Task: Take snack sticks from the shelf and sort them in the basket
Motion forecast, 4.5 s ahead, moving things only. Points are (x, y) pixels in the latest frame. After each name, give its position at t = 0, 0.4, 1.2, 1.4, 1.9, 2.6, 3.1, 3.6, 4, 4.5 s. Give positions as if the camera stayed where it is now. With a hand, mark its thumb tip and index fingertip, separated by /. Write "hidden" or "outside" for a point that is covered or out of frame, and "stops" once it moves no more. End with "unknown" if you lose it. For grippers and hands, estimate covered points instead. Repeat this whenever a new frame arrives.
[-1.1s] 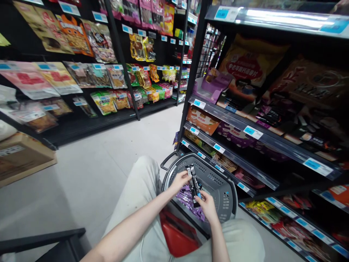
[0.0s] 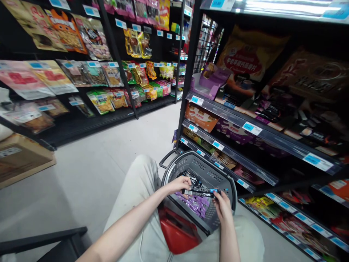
bunch of black snack sticks: (201, 193) (195, 194) (192, 195) (193, 193) (191, 199) (190, 185) (191, 184) (187, 183) (187, 179) (193, 178)
left hand: (192, 189)/(190, 186) (199, 197)/(198, 198) (199, 194)/(200, 194) (199, 191)/(199, 192) (196, 198)/(193, 198) (194, 182)/(193, 182) (193, 182)/(191, 184) (190, 181)/(189, 181) (189, 177)/(188, 178) (197, 190)/(195, 192)
right hand: (214, 191)/(215, 190) (204, 188)/(205, 187) (202, 187)/(206, 184) (199, 188)/(202, 187) (201, 187)/(203, 184) (194, 190)/(195, 189) (197, 186)/(195, 188) (191, 192)/(191, 188) (194, 190)/(191, 184) (197, 190)/(195, 192)

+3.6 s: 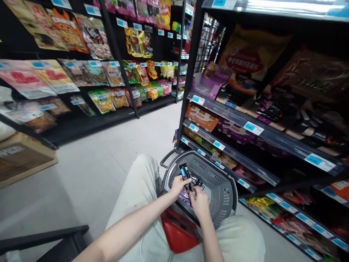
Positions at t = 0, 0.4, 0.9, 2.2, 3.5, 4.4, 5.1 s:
bunch of black snack sticks: (188, 182) (188, 179) (194, 177) (189, 178) (203, 185) (197, 198) (196, 198)
left hand: (191, 180)/(190, 180) (190, 176)/(189, 177) (198, 189)/(195, 192) (193, 179)/(192, 178) (189, 183)/(192, 176) (200, 200)/(194, 199) (196, 206)/(192, 202)
right hand: (192, 191)/(192, 187) (195, 189)/(192, 184) (198, 190)/(196, 191) (194, 191)/(194, 187) (216, 187)/(218, 185) (205, 185)/(206, 186) (212, 186)/(209, 190)

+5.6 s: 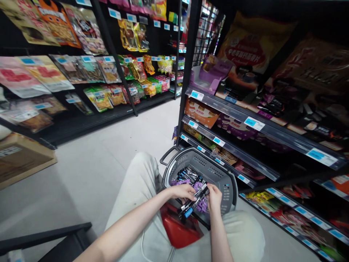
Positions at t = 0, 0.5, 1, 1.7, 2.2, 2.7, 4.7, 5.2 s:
bunch of black snack sticks: (194, 202) (192, 199) (191, 186) (190, 177) (200, 175) (214, 196) hidden hidden
left hand: (198, 201)/(195, 200) (200, 195)/(191, 194) (193, 174)/(193, 173) (186, 167)/(187, 165) (187, 169)/(185, 167) (188, 171)/(186, 173) unknown
right hand: (208, 184)/(207, 185) (203, 183)/(203, 183) (191, 191)/(192, 187) (192, 193)/(193, 194) (214, 183)/(214, 184) (217, 193)/(216, 197) (243, 94)/(244, 95) (245, 89)/(245, 92)

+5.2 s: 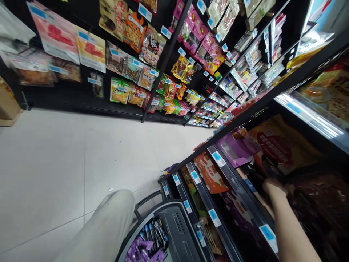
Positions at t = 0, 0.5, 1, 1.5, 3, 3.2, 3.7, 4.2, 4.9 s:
bunch of black snack sticks: hidden (283, 227) outside outside outside outside outside outside outside
right hand: (269, 184)/(267, 185) (307, 248)/(299, 241) outside outside outside outside outside outside outside

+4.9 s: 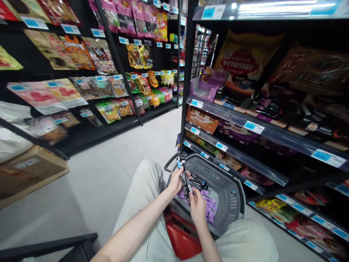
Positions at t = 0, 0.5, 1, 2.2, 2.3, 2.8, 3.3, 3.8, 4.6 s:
bunch of black snack sticks: (185, 180) (187, 182) (203, 189) (207, 186) (207, 186) (205, 187) (200, 207) (196, 205) (198, 210)
left hand: (184, 168)/(185, 169) (184, 167)/(185, 166) (193, 186)/(196, 181) (193, 181)/(193, 179) (193, 180)/(193, 178) (191, 180)/(190, 172) (190, 216)/(195, 211) (202, 206)/(203, 207) (199, 217)/(205, 214)
right hand: (191, 194)/(190, 190) (195, 194)/(194, 192) (220, 193)/(217, 192) (221, 193)/(221, 189) (221, 193)/(220, 189) (220, 194)/(219, 189) (216, 192)/(214, 188) (209, 191)/(207, 190) (211, 190)/(210, 192)

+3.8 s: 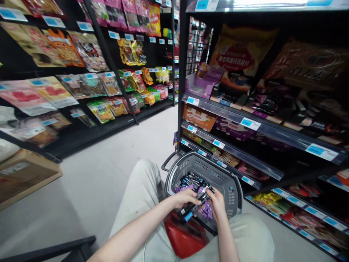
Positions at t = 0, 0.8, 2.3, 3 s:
bunch of black snack sticks: (195, 204) (197, 208) (206, 188) (206, 188)
left hand: (201, 204)/(202, 205) (198, 216)/(204, 212) (196, 184)/(194, 182) (194, 181)/(195, 184)
right hand: (207, 189)/(206, 188) (210, 188)/(208, 190) (223, 188)/(223, 189) (220, 184)/(220, 184)

